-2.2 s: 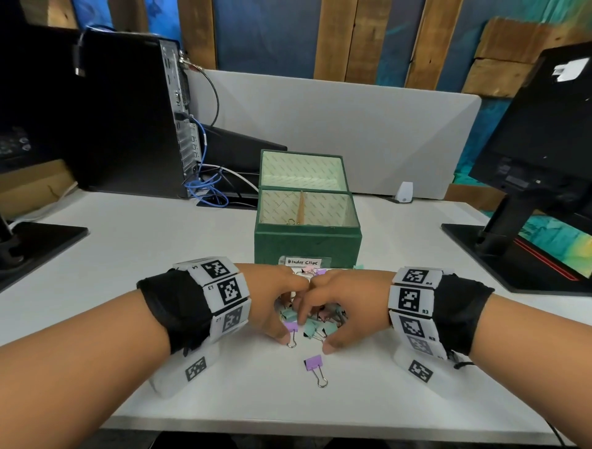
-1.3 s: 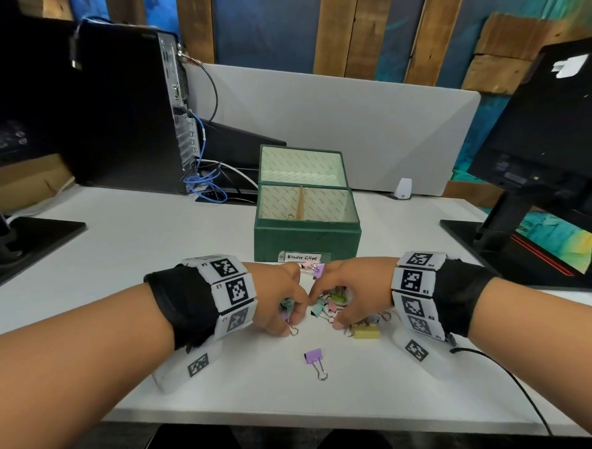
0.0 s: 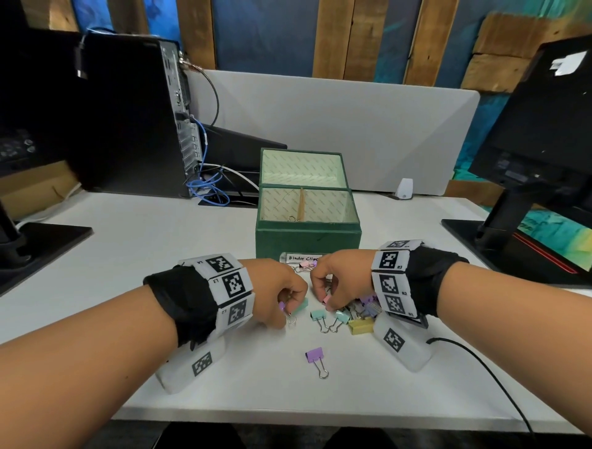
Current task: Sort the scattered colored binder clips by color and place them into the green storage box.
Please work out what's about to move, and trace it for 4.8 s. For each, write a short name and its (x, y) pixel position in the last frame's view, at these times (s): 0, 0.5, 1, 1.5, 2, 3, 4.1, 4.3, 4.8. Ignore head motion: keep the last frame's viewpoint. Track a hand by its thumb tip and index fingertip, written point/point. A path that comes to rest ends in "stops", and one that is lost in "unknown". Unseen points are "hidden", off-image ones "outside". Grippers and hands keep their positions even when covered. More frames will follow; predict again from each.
small mint binder clip: (341, 318) (341, 318) (341, 318) (341, 318) (341, 318) (334, 317) (308, 313) (311, 275) hidden
left hand: (281, 317)/(288, 312) (285, 283)/(295, 276) (303, 199)/(306, 190) (328, 182)/(323, 177) (321, 266)/(326, 255) (325, 328)/(351, 323) (301, 314)/(313, 312) (302, 280)/(315, 278) (329, 200)/(331, 185)
right hand: (323, 310)/(321, 300) (342, 278)/(337, 272) (336, 179)/(342, 171) (355, 212)/(352, 208) (359, 286)/(342, 280) (345, 300)/(332, 289) (352, 295)/(346, 289) (354, 295)/(351, 291) (352, 292)/(341, 288)

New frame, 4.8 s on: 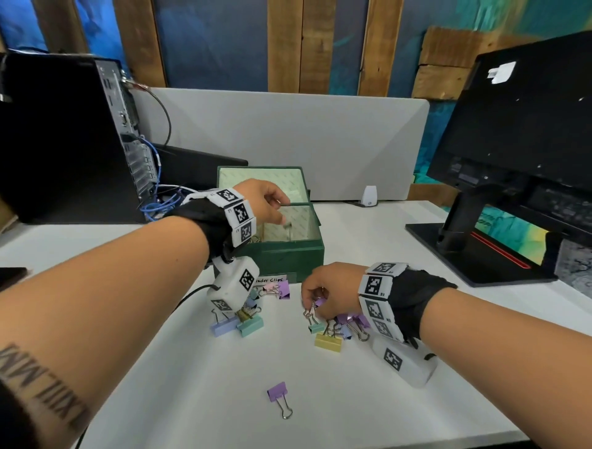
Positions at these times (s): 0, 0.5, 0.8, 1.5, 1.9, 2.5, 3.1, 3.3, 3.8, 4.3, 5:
small lime binder clip: (330, 304) (330, 304) (330, 304) (330, 304) (327, 301) (328, 297) (328, 294) (327, 298) (337, 279) (319, 194) hidden
left hand: (287, 218)/(289, 202) (240, 302)/(251, 291) (241, 312)/(259, 295) (229, 311)/(247, 303) (229, 309)/(248, 303) (224, 311)/(240, 311) (229, 301)/(242, 302) (236, 296)/(255, 289) (279, 220)/(289, 208) (249, 242)/(266, 238) (234, 305)/(270, 307)
right hand: (318, 313)/(307, 309) (324, 311)/(317, 314) (317, 290)/(312, 295) (303, 241)/(294, 243) (319, 317)/(299, 304) (325, 320)/(311, 308) (327, 311)/(316, 304) (330, 313)/(317, 305) (335, 296)/(326, 293) (308, 210)/(305, 200) (311, 286)/(291, 295)

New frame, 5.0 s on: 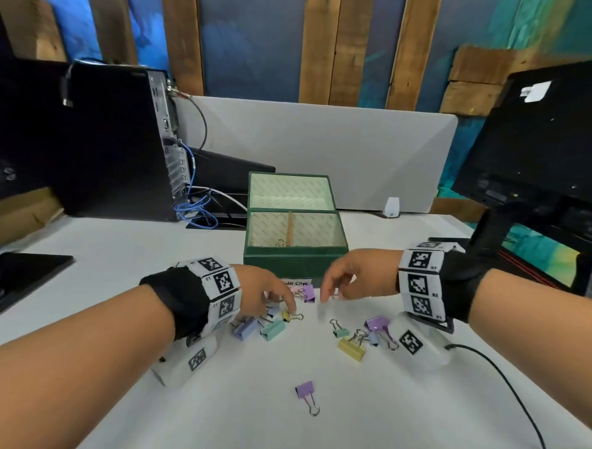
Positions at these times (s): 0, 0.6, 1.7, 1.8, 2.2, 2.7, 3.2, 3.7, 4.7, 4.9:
medium purple binder clip: (306, 393) (306, 393) (306, 393) (306, 393) (306, 393) (306, 393) (309, 389) (346, 276) hidden hidden
small yellow binder clip: (288, 316) (277, 314) (280, 312) (277, 310) (275, 310) (277, 282) (317, 209) hidden hidden hidden
left hand: (263, 304)/(296, 309) (273, 319)/(287, 312) (283, 317)/(289, 304) (281, 317)/(284, 305) (273, 314)/(277, 309) (274, 285)/(283, 282) (320, 215)/(316, 205) (315, 224)/(318, 212) (269, 311)/(278, 305) (270, 312)/(276, 305)
right hand: (338, 291)/(319, 299) (369, 356)/(354, 337) (334, 331)/(324, 325) (335, 327)/(326, 323) (322, 230)/(319, 225) (322, 261)/(314, 260) (316, 393)/(291, 387) (342, 280)/(344, 273) (304, 301)/(286, 296) (299, 307)/(286, 296)

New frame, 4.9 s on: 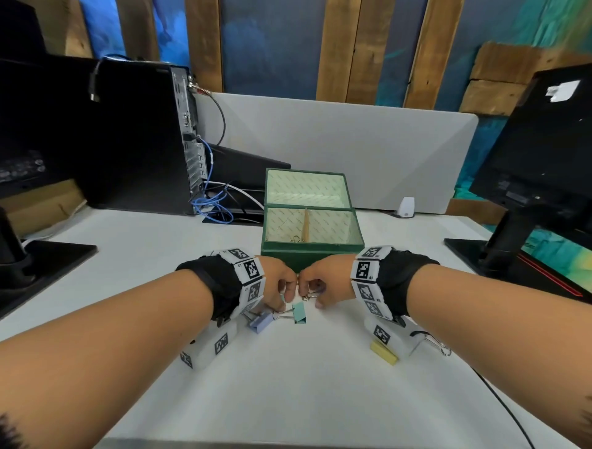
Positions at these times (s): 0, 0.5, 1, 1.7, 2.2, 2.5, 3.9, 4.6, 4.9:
medium purple binder clip: (325, 291) (336, 294) (348, 297) (348, 297) (352, 295) (354, 298) hidden hidden hidden
left hand: (285, 307)/(291, 299) (280, 308)/(285, 300) (281, 312)/(286, 303) (285, 318)/(287, 305) (281, 302)/(286, 302) (279, 310)/(301, 295) (345, 208)/(346, 202) (331, 222)/(333, 213) (290, 230)/(278, 186)
right hand: (314, 303)/(302, 292) (318, 308)/(306, 297) (332, 264)/(326, 261) (357, 257)/(350, 253) (354, 306)/(338, 296) (357, 307)/(339, 292) (389, 272)/(375, 266) (365, 255)/(355, 242) (365, 250)/(354, 243)

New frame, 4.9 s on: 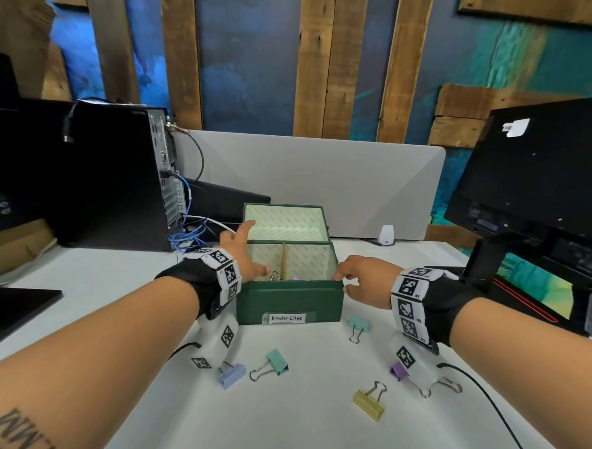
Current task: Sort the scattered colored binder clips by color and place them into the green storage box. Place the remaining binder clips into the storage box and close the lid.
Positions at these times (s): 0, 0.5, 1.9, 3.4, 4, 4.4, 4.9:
large yellow binder clip: (369, 404) (369, 404) (369, 404) (303, 268) hidden hidden hidden
large mint binder clip: (277, 362) (277, 362) (277, 362) (275, 363) (275, 328) (269, 266) hidden
left hand: (268, 267)/(256, 222) (272, 276)/(261, 234) (263, 276)/(253, 239) (275, 371)/(290, 360) (277, 335)/(291, 328) (279, 263)/(290, 245) (377, 318)/(388, 305)
right hand: (343, 285)/(333, 278) (316, 274)/(307, 271) (278, 246)/(281, 238) (304, 264)/(306, 251) (346, 269)/(350, 271) (401, 361)/(392, 338) (418, 386)/(392, 370)

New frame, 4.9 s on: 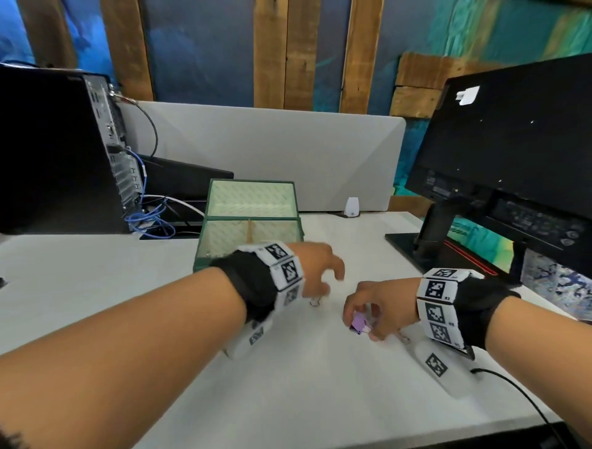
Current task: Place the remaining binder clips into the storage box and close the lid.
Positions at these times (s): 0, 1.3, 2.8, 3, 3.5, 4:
green storage box with hinged lid: (250, 235) (250, 235) (250, 235) (250, 235) (249, 230) (247, 216)
large purple binder clip: (359, 321) (374, 308) hidden hidden hidden hidden
medium mint binder clip: (316, 298) (241, 228) hidden hidden hidden hidden
left hand: (332, 280)/(343, 268) (246, 222)/(256, 214) (223, 220)/(188, 194) (207, 203)/(190, 192) (211, 188)/(211, 201) (194, 171)/(199, 197)
right hand: (370, 338)/(347, 327) (376, 316)/(374, 307) (290, 207)/(297, 217) (286, 191)/(283, 213) (296, 166)/(285, 189) (287, 192)/(286, 174)

